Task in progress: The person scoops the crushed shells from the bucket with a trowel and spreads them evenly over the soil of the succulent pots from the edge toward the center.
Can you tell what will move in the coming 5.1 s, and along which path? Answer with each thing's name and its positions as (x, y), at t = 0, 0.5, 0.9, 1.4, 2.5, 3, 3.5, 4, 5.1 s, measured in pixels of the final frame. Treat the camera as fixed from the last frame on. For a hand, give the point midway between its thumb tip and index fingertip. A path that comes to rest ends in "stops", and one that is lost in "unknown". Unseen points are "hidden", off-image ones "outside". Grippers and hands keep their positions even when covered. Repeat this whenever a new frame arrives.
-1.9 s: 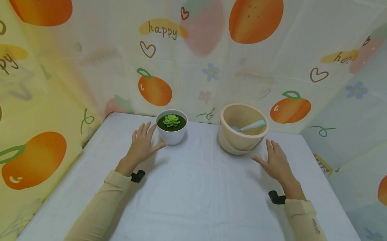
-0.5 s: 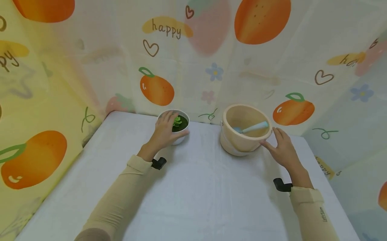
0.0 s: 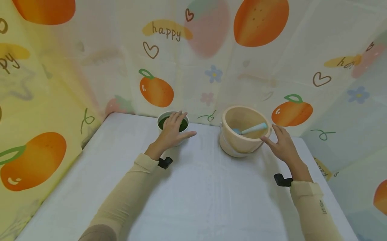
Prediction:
light blue trowel: (249, 131) (249, 131) (249, 131) (249, 131) (248, 129) (247, 128) (244, 125) (242, 124) (249, 124)
left hand: (187, 123) (198, 121) (206, 121) (213, 122) (224, 124) (226, 123) stops
right hand: (263, 130) (262, 127) (259, 126) (257, 124) (258, 124) (256, 122) (249, 116) (241, 118) (247, 116)

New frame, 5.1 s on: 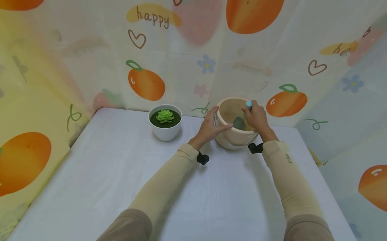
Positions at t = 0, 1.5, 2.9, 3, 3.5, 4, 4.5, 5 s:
light blue trowel: (243, 117) (238, 117) (239, 117) (240, 116) (240, 115) (244, 112) (248, 110) (250, 110)
right hand: (242, 108) (239, 106) (241, 106) (243, 105) (248, 103) (256, 100) (262, 99) (265, 100)

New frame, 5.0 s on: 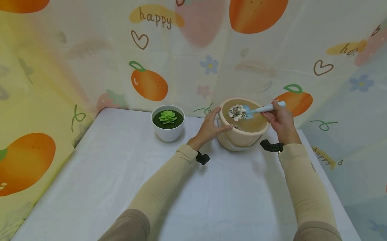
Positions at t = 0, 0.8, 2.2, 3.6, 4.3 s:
light blue trowel: (253, 111) (254, 110) (246, 103) (222, 101) (210, 100)
left hand: (222, 116) (221, 117) (207, 112) (187, 106) (179, 107)
right hand: (269, 101) (270, 100) (262, 92) (237, 91) (225, 90)

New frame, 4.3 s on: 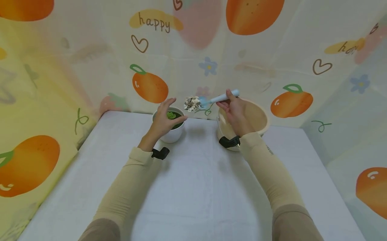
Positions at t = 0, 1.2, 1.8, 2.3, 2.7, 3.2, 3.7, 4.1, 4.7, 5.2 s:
light blue trowel: (209, 101) (191, 106) (187, 109) (186, 111) (184, 110) (182, 110) (179, 110) stops
left hand: (178, 108) (164, 114) (159, 118) stops
right hand: (224, 91) (205, 96) (199, 97) (198, 99) (195, 99) (191, 99) (188, 98) stops

